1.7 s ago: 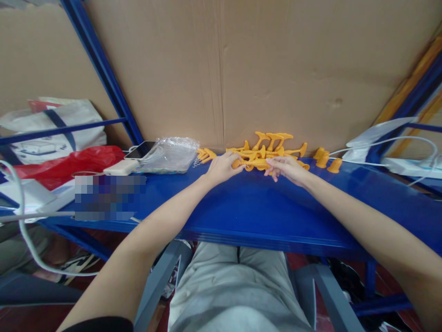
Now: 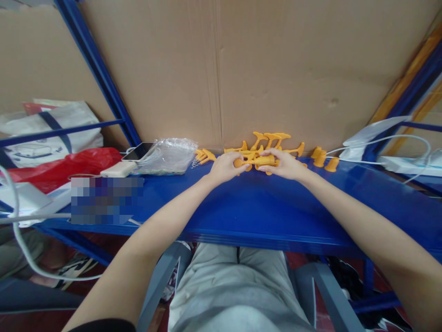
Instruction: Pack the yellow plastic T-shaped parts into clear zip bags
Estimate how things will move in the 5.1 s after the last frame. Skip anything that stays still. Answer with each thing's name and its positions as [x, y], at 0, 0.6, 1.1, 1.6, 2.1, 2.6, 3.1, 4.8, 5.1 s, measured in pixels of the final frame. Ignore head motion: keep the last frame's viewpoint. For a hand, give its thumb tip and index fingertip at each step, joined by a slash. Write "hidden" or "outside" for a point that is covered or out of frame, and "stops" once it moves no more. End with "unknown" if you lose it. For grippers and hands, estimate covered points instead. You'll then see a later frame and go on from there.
yellow T-shaped corkscrew handle: [240, 163] [240, 164] [237, 163] [238, 163] [238, 164] [261, 142] hidden hidden hidden
yellow plastic corkscrew sleeve: [265, 160] [264, 163] [261, 161] [261, 162] [260, 164] [282, 142] hidden hidden hidden
left hand: [247, 164]/[242, 163] [247, 166]/[242, 166] [245, 165]/[240, 167] [243, 165]/[238, 164] [243, 165]/[239, 163] [231, 160]/[229, 144] [218, 162]/[217, 153] [215, 165]/[217, 162] [213, 166]/[219, 164]
right hand: [258, 168]/[257, 157] [260, 169]/[260, 165] [262, 168]/[259, 157] [262, 167]/[259, 161] [260, 163]/[259, 165] [280, 144]/[284, 139] [292, 158]/[289, 150] unknown

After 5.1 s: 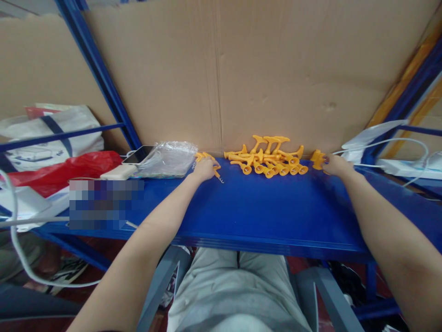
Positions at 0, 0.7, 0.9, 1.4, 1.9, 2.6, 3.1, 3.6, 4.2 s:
yellow T-shaped corkscrew handle: [215, 172] [219, 162] [220, 159] [219, 160] [220, 159] [233, 165] stops
yellow plastic corkscrew sleeve: [319, 162] [319, 162] [318, 163] [317, 168] [314, 157] [268, 162] [266, 164] [261, 164] [257, 167]
left hand: [213, 169]/[219, 167] [212, 166]/[217, 163] [215, 164]/[217, 159] [219, 163]/[218, 159] [221, 163]/[221, 158] [232, 168]/[233, 162] [233, 168]/[234, 163] [235, 168]/[235, 163] [233, 172]/[235, 165]
right hand: [320, 163]/[321, 158] [317, 163]/[321, 159] [319, 163]/[321, 161] [317, 161]/[323, 158] [309, 162]/[313, 158] [268, 166]/[263, 161] [267, 167]/[260, 162] [259, 166]/[250, 160] [256, 170]/[254, 162]

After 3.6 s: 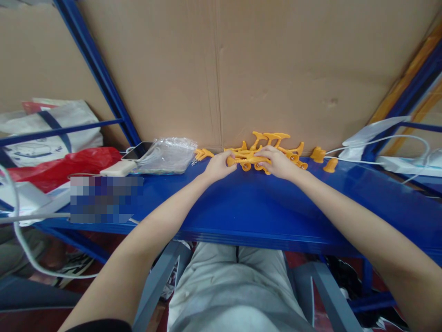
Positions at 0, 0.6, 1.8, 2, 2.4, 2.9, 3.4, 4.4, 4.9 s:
right hand: [257, 162]/[249, 156] [255, 166]/[253, 158] [257, 164]/[260, 156] [258, 158]/[262, 161] [257, 164]/[257, 157] [257, 162]/[258, 156] [257, 160]/[257, 160] [256, 157]/[261, 166] [259, 153]/[261, 163]

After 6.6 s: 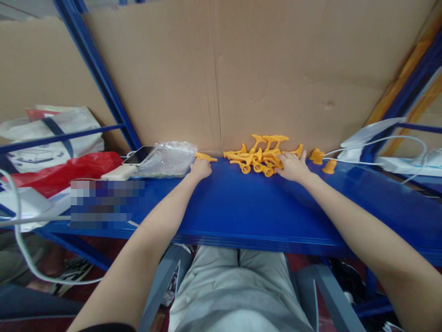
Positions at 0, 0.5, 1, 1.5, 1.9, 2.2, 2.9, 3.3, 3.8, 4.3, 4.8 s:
yellow T-shaped corkscrew handle: [206, 159] [218, 167] [217, 165] [215, 171] [221, 158] [232, 163] stops
yellow plastic corkscrew sleeve: [329, 167] [327, 169] [323, 168] [319, 167] [298, 146] [265, 161] [263, 162] [266, 163] [261, 164] stops
left hand: [208, 166]/[210, 167] [217, 170]/[221, 174] [210, 174]/[218, 167] [207, 171]/[213, 168] [220, 161]/[222, 157] [231, 165]/[233, 161] [231, 167]/[232, 163] [231, 166]/[232, 163] [236, 167]/[237, 163] [236, 167]/[237, 164] [239, 166]/[236, 161]
right hand: [276, 167]/[274, 159] [326, 157]/[333, 151] unknown

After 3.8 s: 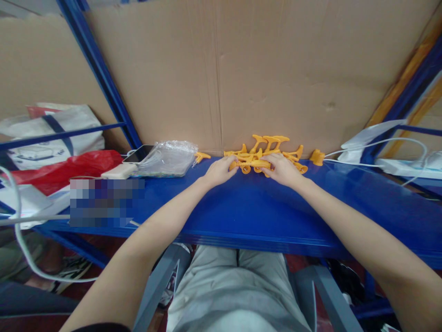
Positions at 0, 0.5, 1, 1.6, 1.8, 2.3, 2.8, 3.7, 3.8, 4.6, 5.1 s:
yellow T-shaped corkscrew handle: [236, 164] [236, 165] [235, 163] [235, 165] [235, 164] [234, 164] [234, 164] [235, 165] [235, 165] [264, 144] hidden
yellow plastic corkscrew sleeve: [261, 164] [260, 165] [258, 163] [258, 164] [258, 163] [257, 164] [257, 162] [256, 164] [256, 164] [283, 147] hidden
left hand: [236, 167]/[238, 163] [236, 167]/[238, 164] [239, 166]/[237, 161] [240, 167]/[236, 162] [239, 166]/[235, 162] [239, 167]/[235, 162] [239, 166]/[235, 162] [242, 166]/[236, 162] [242, 166]/[237, 162] [211, 161]/[210, 151] [206, 167]/[204, 165]
right hand: [261, 167]/[256, 161] [260, 168]/[256, 162] [261, 168]/[259, 158] [260, 157]/[262, 165] [259, 169]/[260, 160] [258, 157]/[264, 169] [256, 166]/[259, 159] [257, 163]/[261, 166] [257, 162]/[262, 167] [274, 148]/[281, 144] [270, 165]/[272, 160]

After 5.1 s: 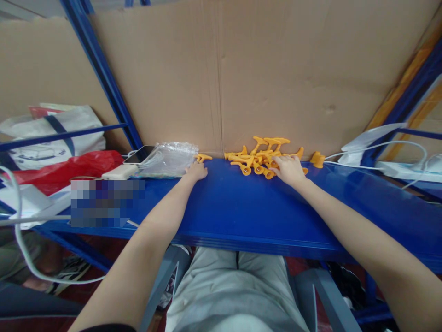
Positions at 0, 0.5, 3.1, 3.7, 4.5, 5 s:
yellow T-shaped corkscrew handle: [202, 159] [204, 159] [223, 174] [233, 165] [235, 167] [236, 167]
yellow plastic corkscrew sleeve: [318, 161] [318, 161] hidden [277, 159] [265, 166] [261, 166]
left hand: [207, 168]/[205, 167] [206, 167]/[208, 167] [218, 173]/[221, 173] [230, 167]/[231, 164] [231, 169]/[232, 165] [237, 170]/[238, 165]
right hand: [271, 167]/[272, 162] [281, 154]/[279, 150] unknown

